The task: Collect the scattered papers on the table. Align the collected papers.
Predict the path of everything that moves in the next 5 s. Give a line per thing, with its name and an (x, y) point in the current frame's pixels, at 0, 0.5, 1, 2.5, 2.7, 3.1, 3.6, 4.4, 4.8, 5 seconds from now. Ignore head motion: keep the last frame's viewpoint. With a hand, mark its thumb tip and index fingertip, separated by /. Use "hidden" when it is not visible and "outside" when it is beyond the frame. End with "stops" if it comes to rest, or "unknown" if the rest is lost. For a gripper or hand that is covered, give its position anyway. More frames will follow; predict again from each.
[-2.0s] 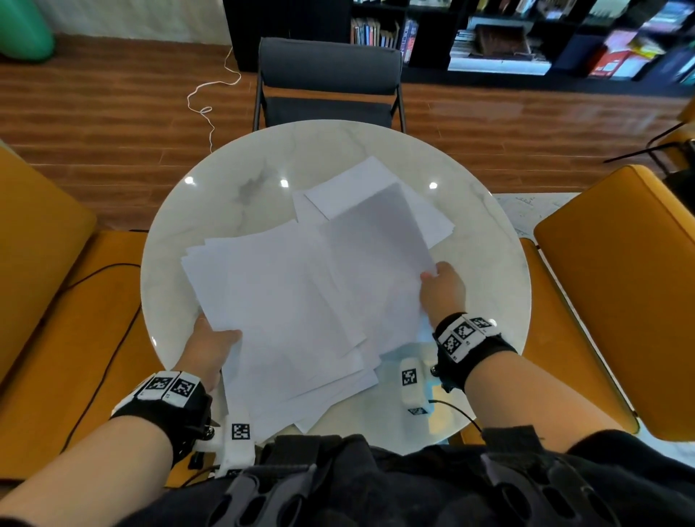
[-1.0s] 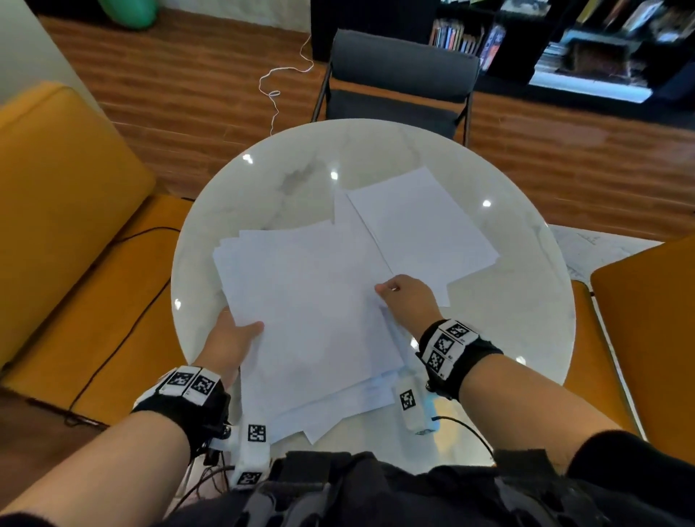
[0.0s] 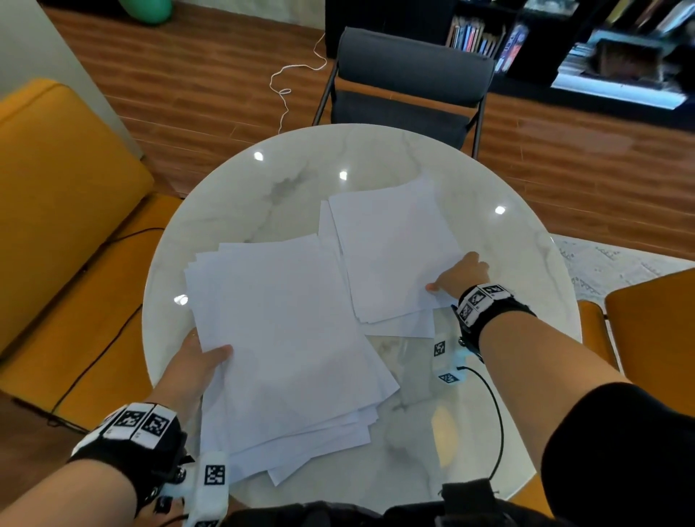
stack of white papers: (285, 350) (284, 347) (272, 342) (275, 337) (275, 338) (282, 394) (269, 335) (282, 298) (288, 192) (289, 260)
white paper sheet: (393, 252) (397, 254) (366, 223) hidden hidden hidden hidden hidden hidden hidden
white paper sheet: (393, 325) (393, 325) (393, 325) (346, 206) (307, 178) (267, 278) hidden hidden hidden hidden
left hand: (234, 344)/(223, 319) (228, 342)/(219, 321) (204, 313)/(213, 320) (222, 331)/(213, 314) (219, 329)/(211, 313) (186, 319)/(195, 332) (219, 332)/(207, 318) (224, 305)/(228, 288) (206, 234)/(191, 203) (208, 245)/(196, 207)
right hand: (432, 287)/(470, 270) (429, 288)/(449, 292) (414, 270)/(422, 255) (373, 248)/(380, 243) (348, 240)/(357, 235) (320, 303)/(338, 294) (328, 356)/(355, 318) (321, 319)/(329, 284) (344, 252)/(359, 227) (349, 282)/(363, 254)

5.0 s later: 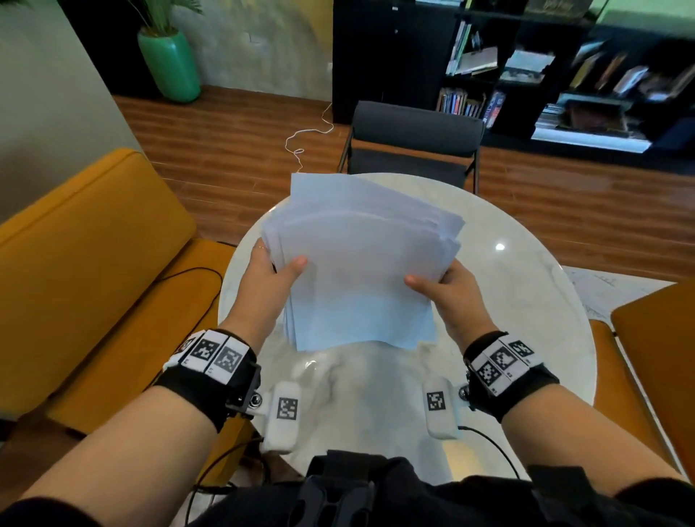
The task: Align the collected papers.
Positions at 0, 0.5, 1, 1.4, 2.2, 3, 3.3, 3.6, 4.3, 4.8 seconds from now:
stack of white papers: (361, 266) (365, 272) (368, 275) (372, 280) (366, 293) (376, 283) (401, 279) (390, 310) (400, 277) (392, 308)
left hand: (305, 255)/(290, 230) (303, 269)/(282, 237) (313, 253)/(298, 224) (305, 206)/(307, 203) (321, 269)/(304, 243) (346, 252)/(340, 251) (312, 274)/(302, 262) (330, 286)/(328, 276) (328, 281)/(324, 262) (322, 292)/(310, 266)
right hand: (407, 281)/(414, 260) (413, 283)/(416, 256) (412, 277)/(415, 249) (419, 251)/(426, 226) (416, 292)/(417, 265) (412, 252)/(416, 249) (473, 252)/(471, 232) (455, 286)/(452, 276) (466, 293)/(469, 271) (465, 307)/(467, 291)

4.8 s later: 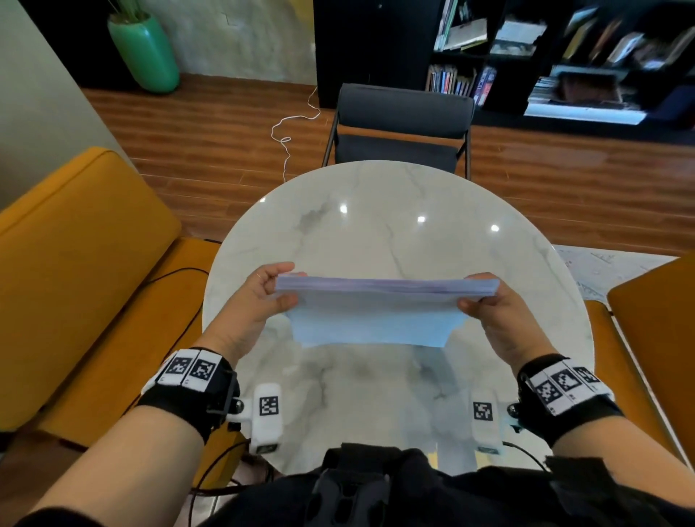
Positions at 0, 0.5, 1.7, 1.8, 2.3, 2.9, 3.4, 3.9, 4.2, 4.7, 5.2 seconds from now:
stack of white papers: (380, 310) (384, 309) (373, 301) (371, 308) (377, 293) (373, 295) (365, 284) (370, 264) (364, 282) stops
left hand: (303, 299)/(292, 269) (299, 274)/(305, 267) (285, 302)/(290, 263) (303, 303)/(300, 270) (290, 279)/(290, 261) (293, 287)/(289, 268) (310, 229)/(320, 221) (314, 254)/(312, 236) (305, 267)/(298, 244) (304, 285)/(300, 249) (307, 279)/(304, 247)
right hand: (456, 303)/(458, 287) (458, 276)/(454, 261) (446, 300)/(449, 282) (441, 300)/(443, 286) (447, 292)/(451, 271) (435, 293)/(449, 270) (396, 265)/(394, 248) (423, 267)/(426, 241) (421, 281)/(425, 254) (413, 273)/(430, 237) (415, 273)/(415, 249)

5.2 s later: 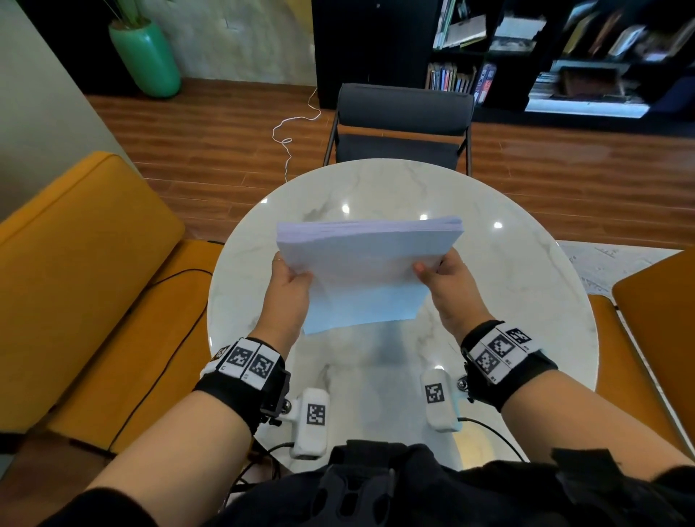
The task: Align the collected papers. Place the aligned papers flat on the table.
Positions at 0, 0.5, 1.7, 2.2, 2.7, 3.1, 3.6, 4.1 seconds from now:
stack of white papers: (365, 274) (364, 265) (383, 293) (376, 282) (377, 277) (373, 255) (393, 264) (394, 276)
left hand: (309, 276)/(306, 245) (306, 275)/(302, 252) (317, 280)/(321, 270) (315, 293)/(313, 281) (313, 280)/(312, 272) (321, 230)/(321, 230) (346, 269)/(339, 249) (344, 282)/(344, 286)
right hand: (416, 268)/(416, 245) (414, 267)/(410, 244) (447, 256)/(447, 251) (439, 296)/(438, 278) (444, 267)/(460, 245) (431, 237)/(428, 235) (447, 271)/(444, 281) (435, 285)/(439, 282)

